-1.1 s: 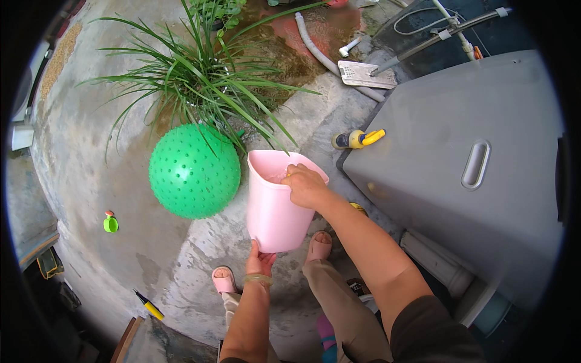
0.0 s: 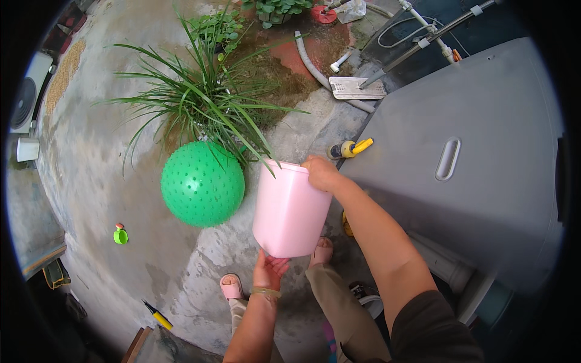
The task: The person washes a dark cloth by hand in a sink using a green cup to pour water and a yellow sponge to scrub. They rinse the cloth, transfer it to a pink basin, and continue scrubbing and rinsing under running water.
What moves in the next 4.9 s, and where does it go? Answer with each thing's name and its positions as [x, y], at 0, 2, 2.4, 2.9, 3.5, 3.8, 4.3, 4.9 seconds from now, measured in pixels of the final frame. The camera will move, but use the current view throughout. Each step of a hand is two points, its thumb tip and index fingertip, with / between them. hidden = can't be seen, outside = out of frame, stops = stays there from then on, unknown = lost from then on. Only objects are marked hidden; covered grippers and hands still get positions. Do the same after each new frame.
pink plastic bin: [290, 209] [418, 342] [434, 337] [415, 324] [416, 315] [416, 313] [411, 313] [407, 315]
small yellow sponge: hidden outside outside outside [404, 362] [403, 359] [378, 353] [375, 356]
left hand: [259, 248]/[276, 253] outside outside [393, 347]/[398, 344] [394, 337]/[396, 333] [394, 335]/[396, 332] [398, 326]/[398, 323] [398, 325]/[397, 323]
right hand: [310, 173]/[300, 174] outside outside outside outside/[425, 362] outside/[424, 360] outside/[394, 353] outside/[392, 358]

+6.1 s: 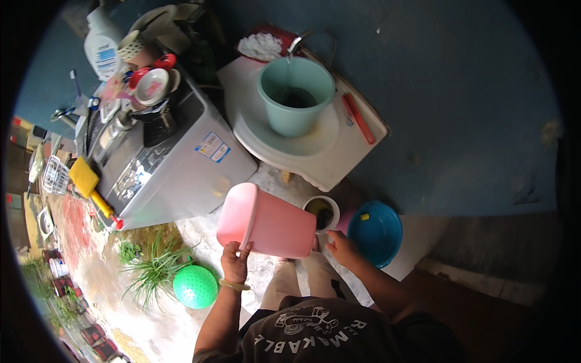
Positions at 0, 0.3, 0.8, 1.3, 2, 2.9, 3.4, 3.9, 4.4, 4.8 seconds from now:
pink plastic bin: [264, 223] [239, 223] [236, 237] [233, 244] [240, 234] [294, 213] [297, 217] [299, 219] [302, 213] [302, 212]
left hand: [251, 245]/[246, 249] [253, 269]/[243, 270] [247, 296]/[242, 296] [245, 297]/[237, 299] [249, 284]/[241, 286] [300, 267]/[294, 267] [303, 268]/[297, 270] [306, 268]/[297, 268] [309, 261]/[301, 258] unknown
right hand: [327, 244]/[329, 231] [320, 246]/[321, 231] [315, 241]/[312, 222] [312, 240]/[311, 222] [324, 228]/[322, 211] [359, 190]/[357, 169] [358, 194]/[359, 172] [362, 196]/[360, 176] stops

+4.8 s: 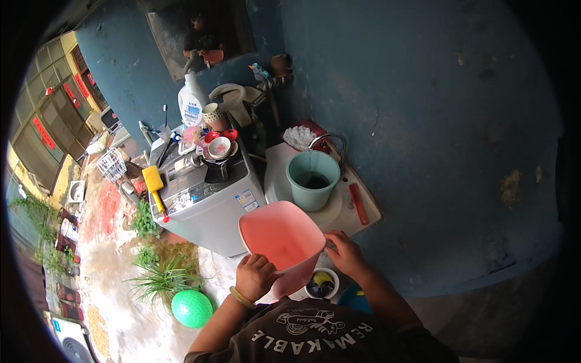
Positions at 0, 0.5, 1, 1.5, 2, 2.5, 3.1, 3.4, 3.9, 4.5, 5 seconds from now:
pink plastic bin: [280, 243] [281, 243] [280, 245] [279, 245] [277, 244] [280, 242] [284, 242] [285, 242] [287, 242] [278, 236] [274, 222]
right hand: [326, 249]/[326, 236] [322, 250]/[321, 236] [320, 252]/[320, 239] [318, 253]/[319, 239] [321, 253]/[322, 239] [321, 252]/[323, 237] [323, 252]/[323, 238] [324, 252]/[325, 239] [325, 253]/[326, 240] [325, 248]/[327, 236] [323, 231]/[324, 226]

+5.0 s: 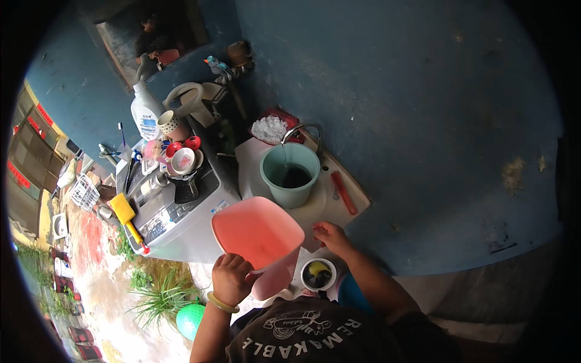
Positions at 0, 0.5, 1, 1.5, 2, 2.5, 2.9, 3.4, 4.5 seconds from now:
pink plastic bin: [259, 240] [251, 229] [248, 222] [248, 219] stops
left hand: [257, 273]/[250, 270] [250, 265]/[240, 262] [243, 259]/[234, 256] [241, 255]/[233, 251] [241, 252]/[233, 248] [241, 252]/[233, 247] [241, 252]/[234, 248] [240, 252]/[234, 248] [235, 253]/[232, 247]
right hand: [313, 232]/[312, 226] [304, 194]/[305, 199] [305, 180]/[309, 190] [303, 180]/[307, 192] [303, 188]/[303, 193] [304, 190]/[305, 192] [304, 190]/[304, 192] [305, 189]/[305, 191] [297, 187]/[288, 175]

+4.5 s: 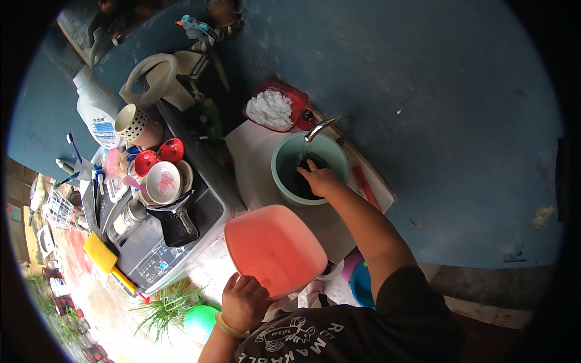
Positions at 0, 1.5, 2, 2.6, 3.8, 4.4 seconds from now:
pink plastic bin: [275, 251] [283, 255] [280, 259] [276, 254] [257, 289] [243, 345]
pale green bucket: [310, 167] [310, 167] [310, 167] [308, 167] [322, 209] [306, 306]
dark cloth: [307, 179] [297, 216] [275, 270] [275, 263] [261, 292] [252, 342]
left hand: [269, 300]/[264, 296] [286, 293]/[277, 292] [281, 293]/[272, 291] [276, 296]/[267, 293] [263, 327]/[255, 328] [252, 362]/outside
right hand: [314, 185]/[300, 168] [307, 229]/[310, 218] [328, 201]/[329, 203] [323, 187]/[319, 191] [353, 231]/[349, 226] [344, 307]/[337, 299]

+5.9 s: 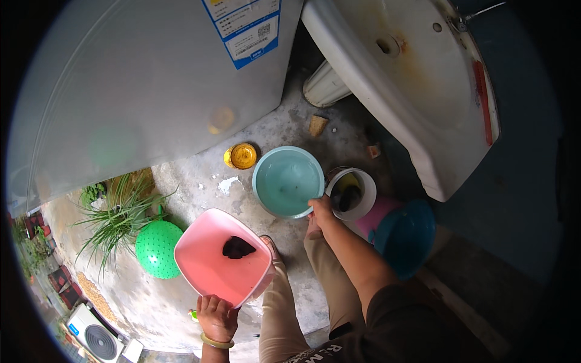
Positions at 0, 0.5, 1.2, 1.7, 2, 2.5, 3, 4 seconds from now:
pink plastic bin: [223, 258] [241, 243] [259, 236] [274, 247] [356, 291] hidden hidden outside
pale green bucket: [288, 182] [294, 160] [310, 164] [337, 167] stops
dark cloth: [238, 248] [254, 232] [270, 223] [285, 243] [375, 288] hidden hidden outside
left hand: [235, 307]/[229, 308] [254, 294]/[247, 294] [269, 289]/[262, 291] [278, 316]/[269, 320] outside unknown
right hand: [308, 201]/[308, 194] [315, 177]/[315, 172] [333, 176]/[335, 173] [315, 223]/[314, 217] [333, 254]/[328, 240] [471, 254]/[466, 235] [531, 208]/[525, 186] [551, 135]/[544, 117]

